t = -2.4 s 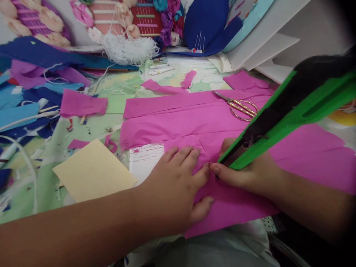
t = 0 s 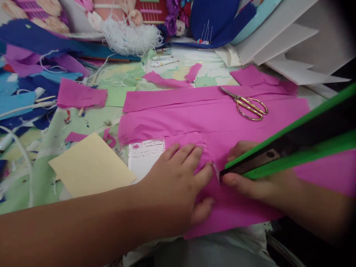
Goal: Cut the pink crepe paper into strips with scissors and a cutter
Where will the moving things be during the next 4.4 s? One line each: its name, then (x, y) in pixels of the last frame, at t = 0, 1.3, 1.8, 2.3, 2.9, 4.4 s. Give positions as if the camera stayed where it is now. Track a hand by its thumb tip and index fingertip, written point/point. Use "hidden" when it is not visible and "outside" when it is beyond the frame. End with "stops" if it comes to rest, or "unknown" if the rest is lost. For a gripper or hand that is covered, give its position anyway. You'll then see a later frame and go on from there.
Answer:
green and black utility cutter: (289, 145) (282, 127) (289, 125) (302, 146) (292, 124) (262, 122)
right hand: (218, 180)/(237, 179) (219, 178)/(236, 181) (217, 180)/(238, 185) (215, 189)/(238, 191) (220, 189)/(241, 187) (221, 175)/(240, 175)

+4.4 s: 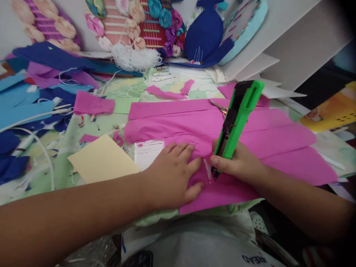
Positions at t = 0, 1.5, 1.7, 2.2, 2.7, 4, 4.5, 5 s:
green and black utility cutter: (234, 125) (284, 150) (289, 164) (299, 157) (269, 113) (268, 122) stops
gold-handled scissors: (222, 111) (222, 111) (222, 111) (222, 111) (222, 111) (247, 105) hidden hidden
large pink crepe paper sheet: (211, 142) (219, 143) (219, 146) (217, 146) (222, 146) (212, 143) (218, 157) (212, 153)
left hand: (201, 184)/(201, 158) (204, 217)/(200, 193) (195, 219)/(195, 214) (201, 207)/(201, 200) (201, 171)/(201, 160) (197, 164)/(201, 161) (205, 249)/(214, 237) (191, 224)/(198, 221)
right hand: (206, 162)/(221, 163) (217, 174)/(231, 179) (213, 178)/(231, 181) (219, 172)/(232, 174) (257, 124)/(276, 127) (240, 112)/(248, 123) unknown

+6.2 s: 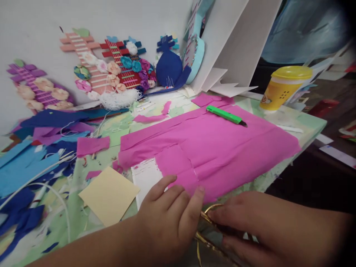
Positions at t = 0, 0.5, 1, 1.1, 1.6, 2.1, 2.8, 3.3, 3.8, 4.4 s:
gold-handled scissors: (209, 230) (214, 206) (222, 168) (236, 156) (202, 144) (198, 147) (196, 145) (193, 154) (196, 156) (197, 166)
large pink crepe paper sheet: (206, 150) (208, 150) (189, 147) (191, 153) (189, 155) (185, 153) (189, 154) (199, 162) (202, 166) (203, 171)
left hand: (193, 210)/(202, 192) (200, 220)/(191, 223) (194, 197)/(187, 171) (196, 206)/(186, 184) (193, 210)/(190, 195) (190, 213)/(193, 203) (190, 205)/(195, 196) (190, 210)/(195, 200) (191, 217)/(197, 203) (189, 215)/(193, 208)

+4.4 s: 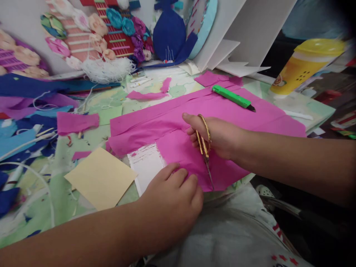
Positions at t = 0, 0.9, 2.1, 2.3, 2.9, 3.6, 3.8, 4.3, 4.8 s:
gold-handled scissors: (205, 148) (206, 149) (207, 145) (208, 144) (212, 148) (209, 156) (222, 150) (196, 109) (157, 111)
large pink crepe paper sheet: (211, 154) (196, 144) (197, 148) (195, 146) (195, 146) (194, 147) (196, 140) (219, 132) (211, 125)
left hand: (195, 198)/(198, 192) (195, 196)/(197, 189) (198, 199)/(201, 191) (198, 198)/(202, 190) (195, 198)/(200, 187) (195, 197)/(199, 188) (200, 200)/(203, 193) (210, 186)/(206, 186) (200, 156)/(188, 144)
right hand: (185, 112)/(188, 132) (179, 119)/(198, 136) unknown

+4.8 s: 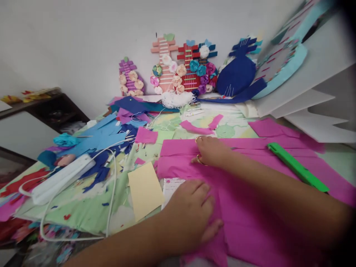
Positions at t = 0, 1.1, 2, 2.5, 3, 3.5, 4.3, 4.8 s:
gold-handled scissors: (199, 152) (224, 134) (224, 134) (224, 134) (224, 134) (215, 134) (225, 124) (233, 160)
large pink crepe paper sheet: (248, 204) (243, 199) (247, 203) (245, 202) (252, 206) (243, 206) (256, 216) (274, 214)
left hand: (223, 232)/(216, 206) (231, 250)/(222, 201) (230, 253)/(223, 207) (229, 254)/(222, 208) outside/(211, 241) outside/(204, 254) (177, 235)/(187, 229) (182, 143)/(183, 141)
right hand: (194, 160)/(200, 147) (184, 176)/(181, 153) (183, 166)/(180, 152) (187, 154)/(182, 147) (235, 140)/(230, 134) (217, 141)/(215, 137) (228, 135)/(226, 136) (252, 171)/(254, 176)

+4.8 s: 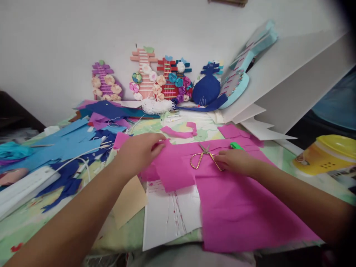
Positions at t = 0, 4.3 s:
gold-handled scissors: (206, 157) (200, 166)
left hand: (164, 143)/(164, 143) (172, 140)/(171, 136)
right hand: (220, 164)/(222, 168) (202, 176)/(207, 165)

